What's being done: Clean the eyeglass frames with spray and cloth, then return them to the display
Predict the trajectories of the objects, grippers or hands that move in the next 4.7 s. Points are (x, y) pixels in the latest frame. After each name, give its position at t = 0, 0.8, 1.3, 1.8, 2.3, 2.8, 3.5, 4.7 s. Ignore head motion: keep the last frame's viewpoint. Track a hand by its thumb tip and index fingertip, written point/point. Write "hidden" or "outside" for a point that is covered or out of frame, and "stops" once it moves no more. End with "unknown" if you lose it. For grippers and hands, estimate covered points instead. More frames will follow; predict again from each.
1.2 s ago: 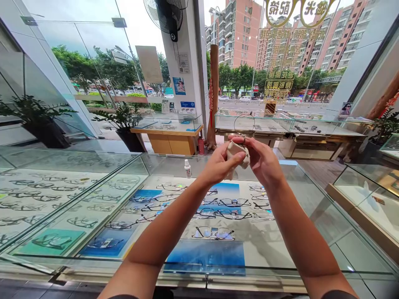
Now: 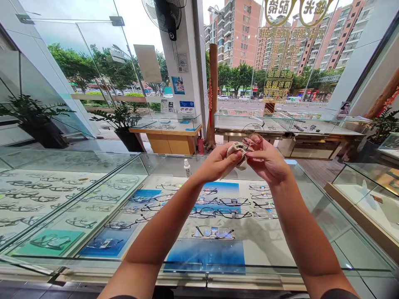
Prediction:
beige cleaning cloth: (237, 154) (237, 158) (233, 152) (230, 152) (221, 145) (219, 146) (221, 151) (228, 143)
thin round metal eyeglasses: (248, 143) (249, 141) (243, 135) (236, 133) (211, 126) (217, 120) (232, 132) (229, 132)
left hand: (243, 155)/(244, 156) (243, 153)/(245, 155) (244, 150)/(241, 147) (238, 143)/(236, 144) (215, 127)/(224, 128) (215, 127)/(228, 129) (226, 140)/(241, 146) (233, 142)/(229, 149)
right hand: (246, 156)/(257, 144) (245, 155)/(262, 149) (246, 150)/(251, 146) (244, 147)/(244, 142) (237, 151)/(238, 160) (251, 141)/(245, 153) (235, 161)/(243, 175) (236, 147)/(242, 138)

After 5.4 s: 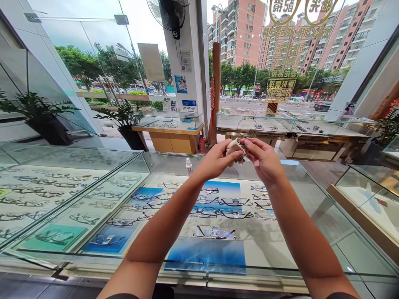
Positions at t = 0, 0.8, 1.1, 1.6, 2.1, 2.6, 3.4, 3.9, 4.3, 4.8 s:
beige cleaning cloth: (234, 149) (237, 145) (236, 139) (232, 140) (230, 146) (229, 144) (234, 148) (232, 143) (228, 143) (233, 143)
thin round metal eyeglasses: (244, 136) (245, 153) (243, 153) (235, 157) (234, 157) (233, 157) (231, 161) (234, 158) (229, 158) (235, 158)
left hand: (245, 153)/(240, 153) (229, 134)/(236, 148) (227, 133)/(240, 145) (234, 142)/(237, 145) (231, 145)/(236, 143) (232, 144)/(235, 145) (243, 153)/(242, 151) (234, 141)/(234, 150) (241, 147)/(237, 148) (233, 142)/(235, 151)
right hand: (245, 141)/(243, 141) (248, 142)/(249, 147) (244, 143)/(246, 149) (233, 151)/(234, 157) (249, 141)/(245, 142) (244, 142)/(238, 141) (244, 141)/(238, 146) (236, 152)/(232, 139) (231, 158)/(226, 143) (235, 157)/(231, 141)

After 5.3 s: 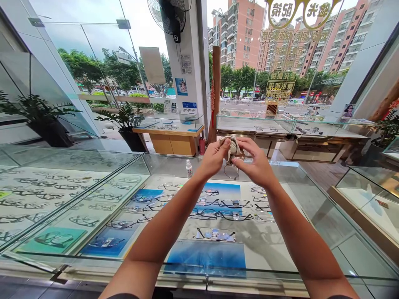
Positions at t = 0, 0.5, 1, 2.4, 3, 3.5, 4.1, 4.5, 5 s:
beige cleaning cloth: (232, 148) (229, 147) (228, 148) (230, 146) (241, 149) (240, 163) (239, 172) (272, 146) (268, 172)
thin round metal eyeglasses: (232, 161) (229, 162) (231, 162) (229, 163) (241, 146) (238, 150) (242, 159) (225, 132) (227, 132)
left hand: (232, 140)/(234, 152) (236, 142)/(234, 151) (231, 138)/(229, 148) (232, 137)/(233, 150) (241, 156)/(235, 155) (223, 155)/(230, 138) (236, 164)/(233, 139) (216, 136)/(202, 120) (224, 138)/(203, 122)
right hand: (233, 159)/(228, 143) (230, 161)/(228, 142) (232, 158)/(236, 161) (231, 160)/(233, 162) (249, 142)/(244, 144) (245, 149)/(246, 152) (252, 148)/(246, 150) (281, 137)/(276, 130) (262, 142)/(264, 130)

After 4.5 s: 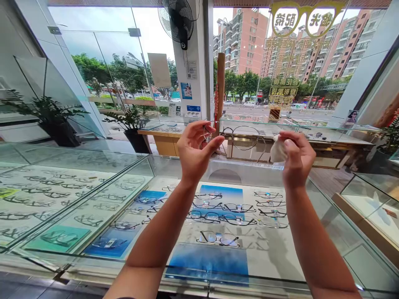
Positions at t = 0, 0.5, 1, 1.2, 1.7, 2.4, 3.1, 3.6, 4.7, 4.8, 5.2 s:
beige cleaning cloth: (278, 150) (274, 176) (267, 182) (271, 181) (276, 181) (278, 184) (278, 185) (277, 186) (279, 189) (278, 187) hidden
thin round metal eyeglasses: (232, 136) (235, 137) (241, 141) (247, 139) (247, 140) (247, 140) (245, 140) (244, 139) stops
left hand: (224, 140)/(210, 125) (232, 142)/(212, 127) (239, 146)/(221, 133) (240, 149)/(226, 131) (239, 149)/(230, 131) (238, 149)/(232, 132) (239, 148)/(228, 131) (237, 149)/(228, 130) (240, 150)/(227, 130) (240, 150)/(227, 130) (234, 146)/(227, 126)
right hand: (287, 142)/(282, 135) (268, 147)/(270, 135) (247, 156)/(257, 137) (254, 151)/(263, 134) (259, 149)/(268, 132) (256, 152)/(268, 136) (256, 152)/(264, 137) (255, 152)/(263, 138) (259, 149)/(264, 131) (258, 149)/(262, 132) (256, 150)/(266, 133)

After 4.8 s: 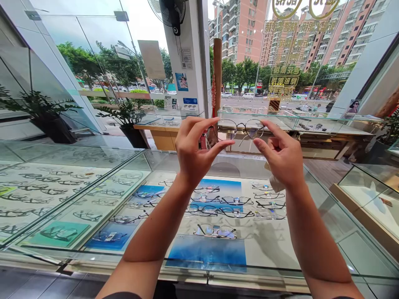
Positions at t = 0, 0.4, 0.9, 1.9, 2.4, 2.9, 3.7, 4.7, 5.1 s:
beige cleaning cloth: (275, 180) hidden hidden (274, 181) (275, 176) (276, 175) (283, 185) (271, 185) (271, 184)
thin round metal eyeglasses: (241, 128) (239, 128) (239, 129) (240, 129) (238, 127) (238, 129) (245, 142) (242, 156) (246, 150)
left hand: (234, 142)/(220, 121) (229, 138)/(220, 117) (231, 137)/(221, 121) (234, 136)/(218, 121) (229, 138)/(209, 118) (229, 139)/(212, 118) (235, 146)/(230, 123) (234, 159)/(234, 132) (231, 138)/(223, 129)
right hand: (254, 141)/(258, 122) (252, 141)/(263, 123) (251, 140)/(261, 126) (253, 140)/(258, 126) (271, 129)/(269, 122) (274, 128)/(265, 125) (254, 144)/(252, 139) (244, 153)/(240, 157) (248, 145)/(253, 158)

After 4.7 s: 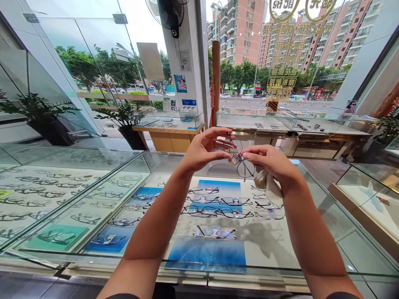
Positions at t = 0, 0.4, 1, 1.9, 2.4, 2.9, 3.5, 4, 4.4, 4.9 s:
beige cleaning cloth: (269, 185) (269, 184) (263, 190) outside hidden hidden outside (252, 207) (251, 210) (260, 204)
thin round metal eyeglasses: (240, 157) (244, 151) (238, 150) (243, 187) (240, 192) (230, 195) stops
black-rimmed eyeglasses: (206, 190) (206, 190) (206, 190) hidden hidden (205, 198) (208, 189) (226, 173) (230, 177) (225, 174)
left hand: (232, 160)/(232, 133) (229, 139)/(221, 131) (242, 150)/(239, 157) (240, 185)/(239, 187) (238, 191)/(236, 189) (201, 212)/(203, 209) (203, 194)/(200, 194) (229, 172)/(225, 173) (232, 176)/(229, 178) (227, 173)/(225, 175)
right hand: (241, 154)/(238, 158) (246, 146)/(251, 159) (233, 150)/(238, 153) (352, 248)/(339, 269) unknown

